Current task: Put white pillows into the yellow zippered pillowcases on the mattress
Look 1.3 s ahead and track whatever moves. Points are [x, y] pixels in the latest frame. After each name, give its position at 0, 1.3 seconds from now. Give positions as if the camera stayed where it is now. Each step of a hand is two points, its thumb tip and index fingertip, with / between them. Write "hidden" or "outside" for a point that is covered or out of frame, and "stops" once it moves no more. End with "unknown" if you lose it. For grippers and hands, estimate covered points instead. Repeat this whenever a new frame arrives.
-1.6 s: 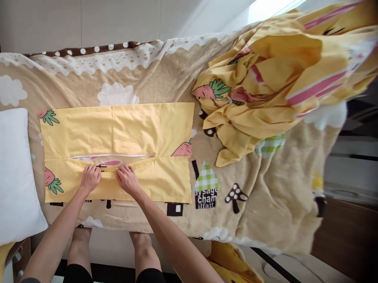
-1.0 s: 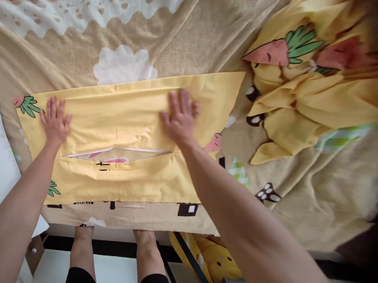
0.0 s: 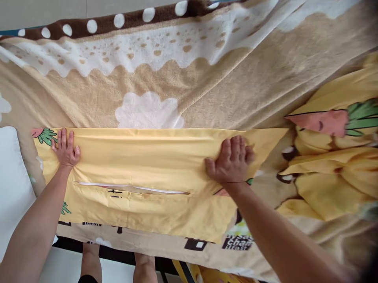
yellow zippered pillowcase with carrot print: [142, 178] [150, 173]
left hand: [78, 146]/[72, 131] [120, 199]/[122, 188]
right hand: [203, 156]/[221, 139] [128, 225]/[121, 216]

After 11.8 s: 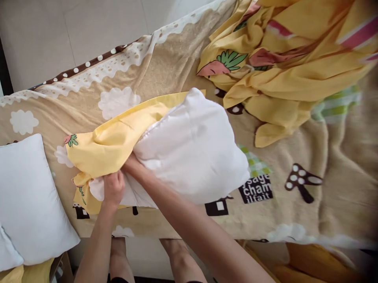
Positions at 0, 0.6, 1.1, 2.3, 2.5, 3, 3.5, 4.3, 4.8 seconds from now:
yellow zippered pillowcase with carrot print: [115, 141] [110, 136] [107, 141] [108, 141] [109, 141] [111, 141] [99, 154] [78, 176] [135, 165]
white pillow: [186, 153] [176, 153] [175, 149] [169, 156] [173, 156] [169, 158] hidden hidden [134, 204]
left hand: [115, 169]/[117, 162] [103, 172]/[90, 162] [100, 217]/[96, 210] [135, 221]/[132, 227] [123, 216]/[120, 216] [92, 157]/[93, 146] [111, 156]/[115, 157] [65, 205]/[63, 202] [96, 232]/[95, 229]
right hand: [115, 151]/[112, 146] [129, 199]/[110, 193] [117, 179]/[108, 176] [107, 195]/[100, 199] [115, 181]/[104, 179] [119, 167]/[121, 151] unknown

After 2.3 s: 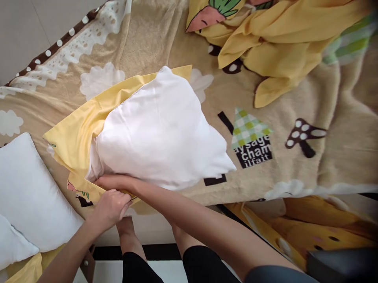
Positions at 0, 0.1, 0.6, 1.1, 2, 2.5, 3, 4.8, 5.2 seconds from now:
yellow zippered pillowcase with carrot print: [89, 130] [89, 130] [98, 129] [87, 144] [69, 170] [120, 149] stops
white pillow: [159, 134] [161, 133] [159, 136] hidden hidden [127, 188] [143, 203] [122, 211] [124, 224]
left hand: [131, 204]/[129, 209] [120, 200]/[117, 200] [82, 149]/[81, 138] [97, 145]/[102, 145] [65, 199]/[65, 195] [97, 219]/[96, 216] [139, 191]/[129, 173] [109, 246]/[91, 180] [121, 237]/[120, 207]
right hand: [103, 183]/[96, 188] [106, 168]/[95, 169] [111, 155]/[110, 138] unknown

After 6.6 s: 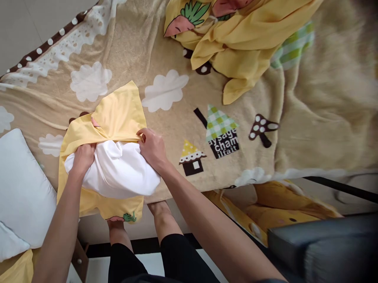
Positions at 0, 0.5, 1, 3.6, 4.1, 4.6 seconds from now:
yellow zippered pillowcase with carrot print: [106, 132] [113, 128] [110, 143] [102, 133] [103, 159] [108, 154]
white pillow: [115, 167] [107, 177] [100, 164] [116, 169] [107, 176] [112, 174]
left hand: [96, 141]/[98, 141] [121, 199]/[136, 179] [122, 157]/[118, 147] [22, 193]/outside unknown
right hand: [142, 141]/[135, 137] [133, 150]/[129, 144] [131, 153]/[131, 153] [135, 241]/[127, 218] [153, 140]/[152, 145] [202, 125]/[204, 125]

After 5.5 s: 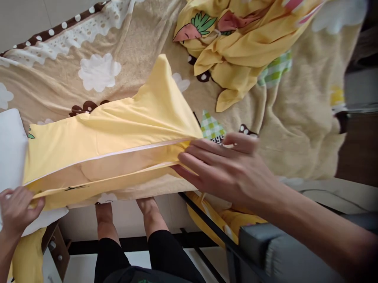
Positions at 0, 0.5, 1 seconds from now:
yellow zippered pillowcase with carrot print: [112, 145] [104, 135] [96, 128]
white pillow: [109, 166] [102, 162] [94, 137]
right hand: [164, 156]/[173, 164] [168, 151]/[193, 157] [144, 134]/[148, 132]

